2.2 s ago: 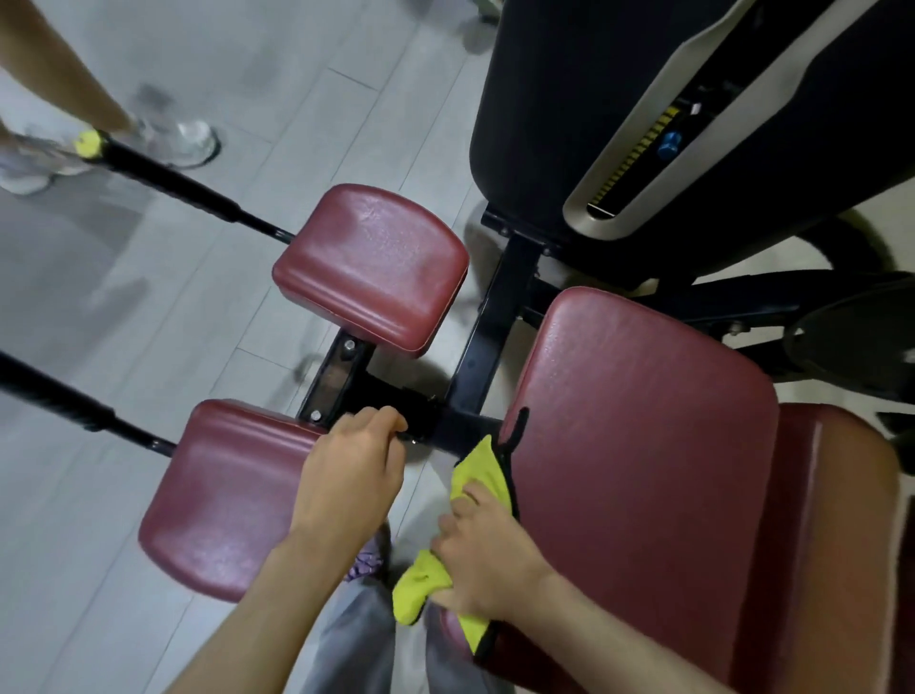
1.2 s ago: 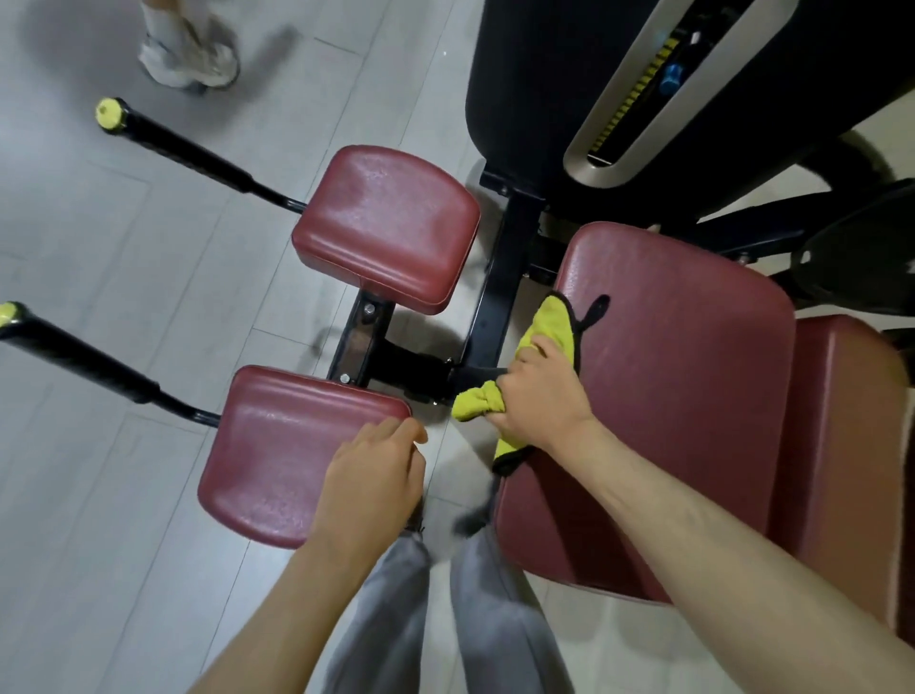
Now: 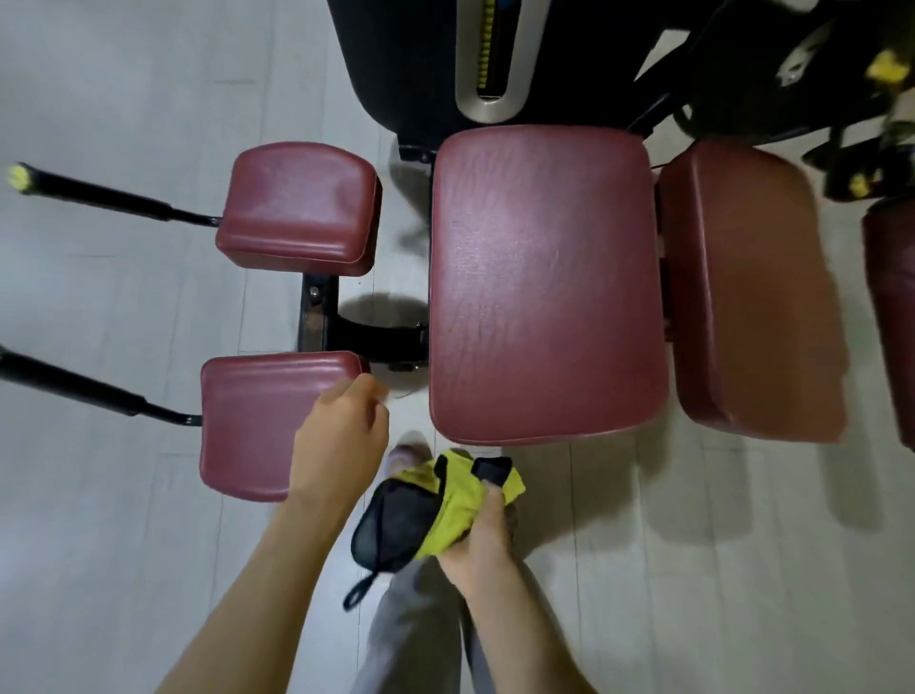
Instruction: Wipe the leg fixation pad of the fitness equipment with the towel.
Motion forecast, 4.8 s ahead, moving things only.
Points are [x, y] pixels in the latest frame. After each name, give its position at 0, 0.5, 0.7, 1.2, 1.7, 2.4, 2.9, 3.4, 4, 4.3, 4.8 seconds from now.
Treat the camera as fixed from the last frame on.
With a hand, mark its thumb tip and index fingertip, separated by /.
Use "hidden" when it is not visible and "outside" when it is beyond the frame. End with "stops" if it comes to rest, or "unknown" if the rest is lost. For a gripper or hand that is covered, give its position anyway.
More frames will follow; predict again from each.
yellow towel with black trim: [436, 511] [533, 466] [573, 447] [679, 398] [660, 210] [775, 223] [700, 266] [698, 199] [689, 189] [683, 172] [721, 146]
left hand: [368, 405]/[379, 394] [414, 388]/[423, 383] [435, 378]/[442, 377] [494, 358]/[500, 348] [488, 301]/[495, 293] [637, 287]/[636, 275] [654, 280]/[645, 275] [648, 283]/[643, 268] [674, 300]/[670, 293] [732, 262]/[724, 248] [748, 221]/[687, 219]

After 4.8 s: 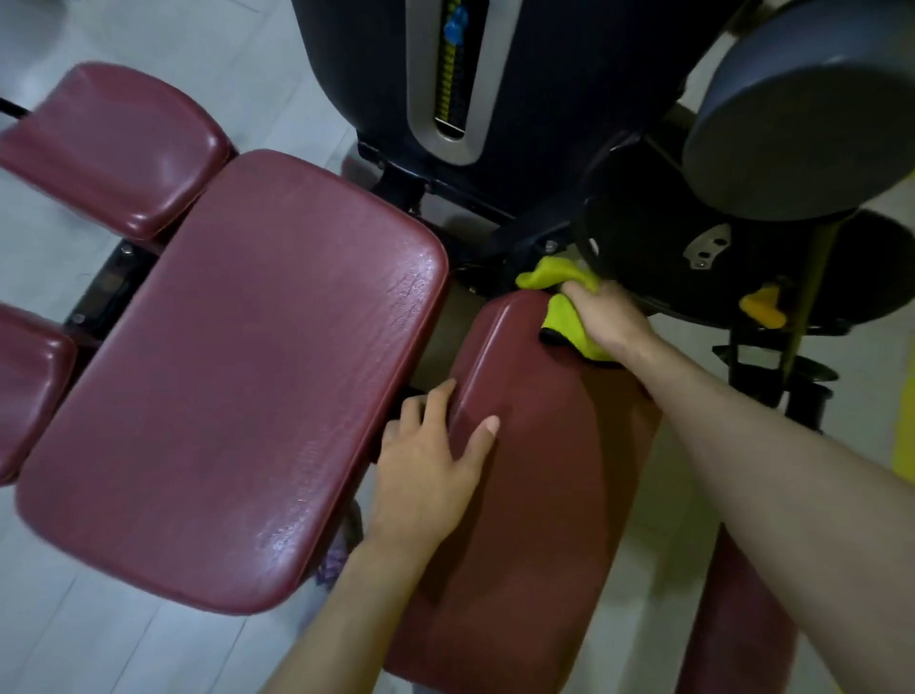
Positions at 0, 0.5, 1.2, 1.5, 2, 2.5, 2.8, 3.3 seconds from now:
yellow towel with black trim: [568, 305] [593, 321] [619, 333] [650, 383] [656, 419] [661, 445] [662, 412] [610, 585]
left hand: [494, 419]/[454, 376] [510, 419]/[467, 382] [498, 424]/[471, 387] [508, 422]/[472, 393] [514, 418]/[471, 389] [516, 415]/[472, 385] [511, 421]/[466, 384] [506, 424]/[467, 387]
right hand: [555, 279]/[561, 299] [591, 299]/[590, 322] [628, 306]/[619, 337] [667, 372]/[653, 363] [671, 407]/[649, 416] [663, 420]/[653, 415] [670, 382]/[664, 374] [615, 553]/[623, 539]

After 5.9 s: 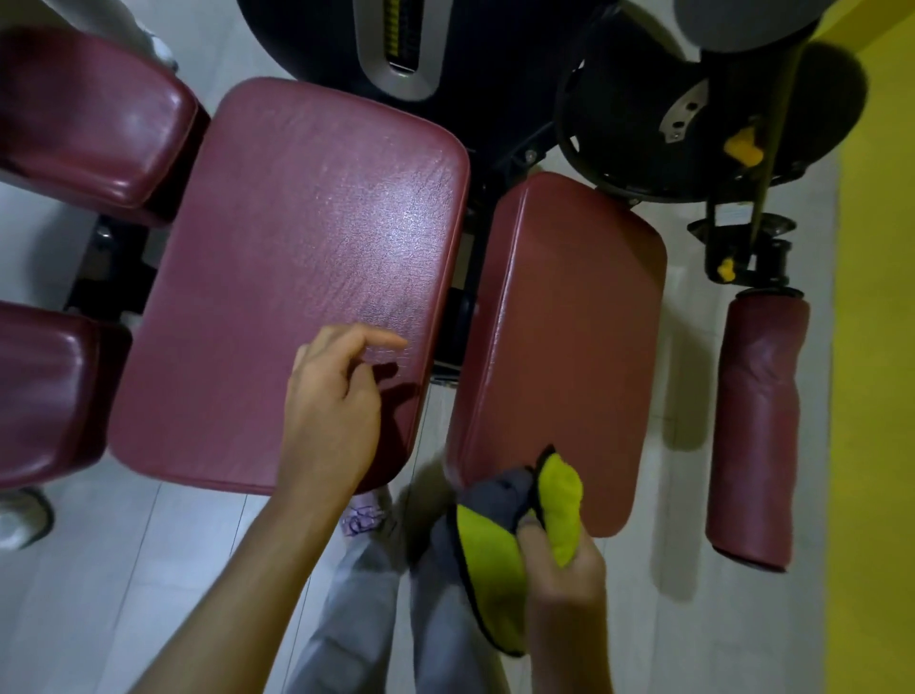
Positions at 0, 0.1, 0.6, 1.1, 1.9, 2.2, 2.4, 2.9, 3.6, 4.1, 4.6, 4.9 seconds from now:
yellow towel with black trim: [512, 541] [511, 500] [478, 445] [495, 443] [550, 225] [531, 406] [517, 489] [574, 212] [585, 245] [587, 363] [569, 502] [598, 431]
left hand: [352, 375]/[407, 347] [356, 374]/[408, 350] [361, 338]/[409, 338] [423, 335]/[467, 321] [446, 333]/[484, 314] [464, 338]/[488, 311] [485, 331]/[506, 302] [504, 333]/[516, 276] [523, 325]/[505, 265] [529, 330]/[514, 281] [549, 382]/[527, 307] [559, 385]/[514, 310]
right hand: [514, 512]/[524, 481] [477, 532]/[506, 467] [491, 471]/[448, 415] [473, 470]/[477, 410] [529, 226]/[568, 169] [512, 412]/[532, 360] [494, 498]/[512, 456] [547, 206]/[587, 170] [576, 253]/[584, 198] [568, 373]/[589, 321] [571, 528]/[574, 460] [580, 449]/[623, 395]

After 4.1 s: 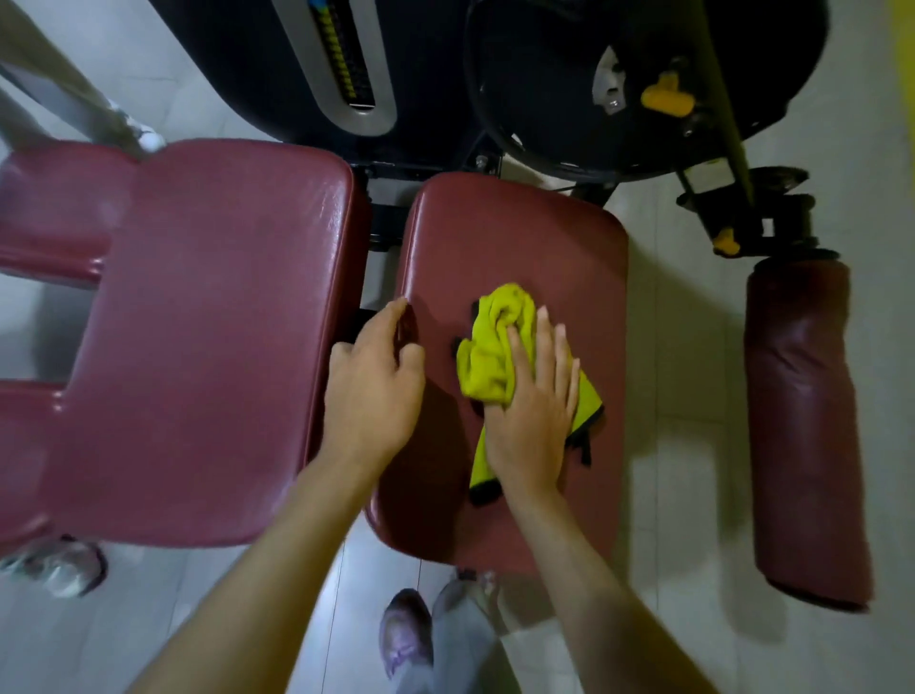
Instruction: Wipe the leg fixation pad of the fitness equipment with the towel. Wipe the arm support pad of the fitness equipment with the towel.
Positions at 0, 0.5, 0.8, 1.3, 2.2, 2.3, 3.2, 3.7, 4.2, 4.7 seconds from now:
yellow towel with black trim: [515, 372] [510, 536] [550, 449] [585, 462] [557, 292] [562, 238] [591, 231] [576, 433] outside hidden
left hand: [409, 344]/[399, 293] [425, 401]/[401, 319] [451, 403]/[399, 324] [477, 388]/[402, 327] [459, 360]/[391, 330] [459, 359]/[391, 331] [449, 350]/[391, 319] [448, 375]/[387, 328] outside/[412, 609] unknown
right hand: [495, 386]/[510, 324] [515, 569]/[512, 487] [535, 471]/[570, 404] [592, 480]/[606, 415] [540, 304]/[560, 246] [541, 249]/[571, 197] [585, 243]/[612, 193] [580, 463]/[592, 393] outside/[600, 677] unknown

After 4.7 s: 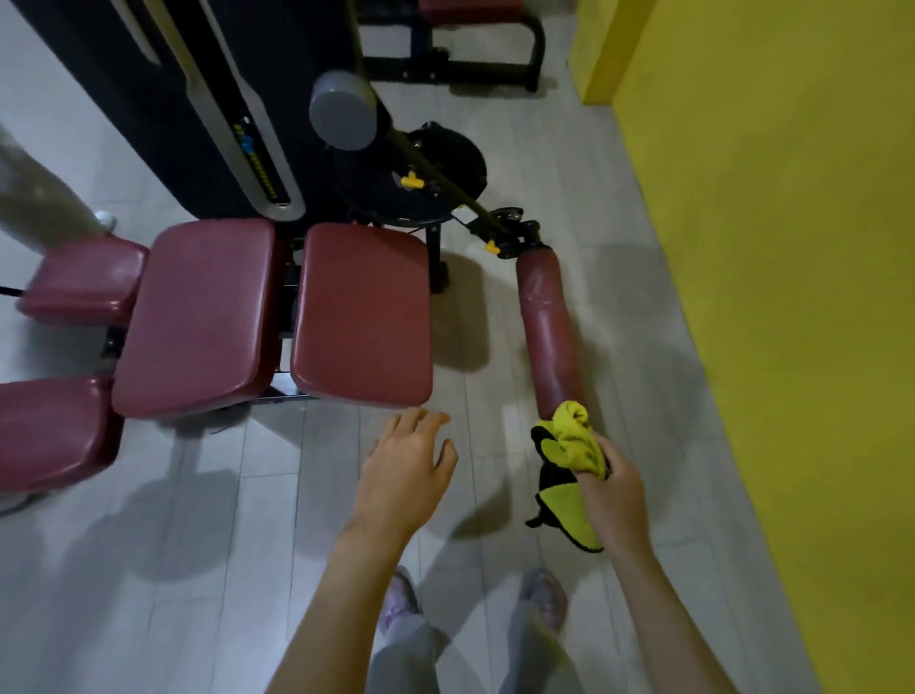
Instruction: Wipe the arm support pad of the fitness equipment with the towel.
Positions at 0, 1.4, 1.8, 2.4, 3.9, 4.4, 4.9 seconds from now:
yellow towel with black trim: [570, 469] [660, 307] [630, 344] [563, 380] [560, 328] [548, 304] [550, 307]
left hand: [447, 438]/[444, 414] [601, 347]/[585, 341] [603, 399]/[591, 396] [539, 416]/[524, 407] [559, 381]/[543, 382] stops
right hand: [574, 466]/[571, 434] [662, 312]/[640, 294] [638, 349]/[616, 336] [557, 389]/[546, 381] [551, 336]/[545, 334] [544, 307]/[532, 305] [548, 307]/[534, 304]

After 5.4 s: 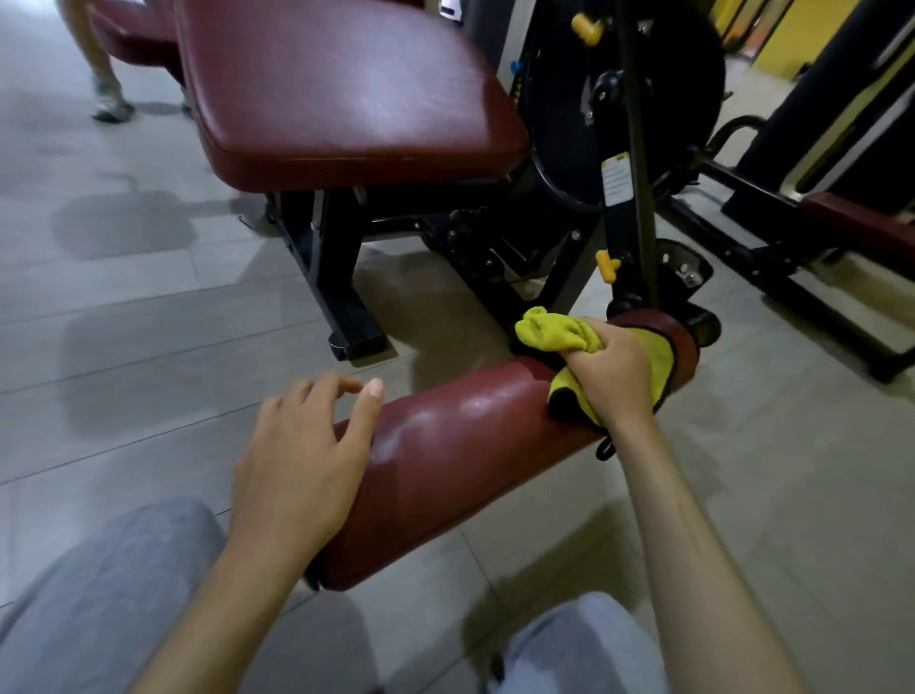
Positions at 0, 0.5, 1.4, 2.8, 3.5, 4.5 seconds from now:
yellow towel with black trim: [593, 361] [642, 321] [562, 349] [503, 384] [516, 378] [550, 364]
left hand: [376, 384]/[369, 388] [373, 391]/[365, 396] [337, 394]/[349, 391] [292, 384]/[317, 390] [262, 387]/[297, 375] [397, 386]/[375, 354]
right hand: [565, 342]/[559, 354] [648, 295]/[639, 310] [537, 340]/[539, 352] [487, 361]/[481, 361] [506, 368]/[499, 362] [533, 354]/[526, 352]

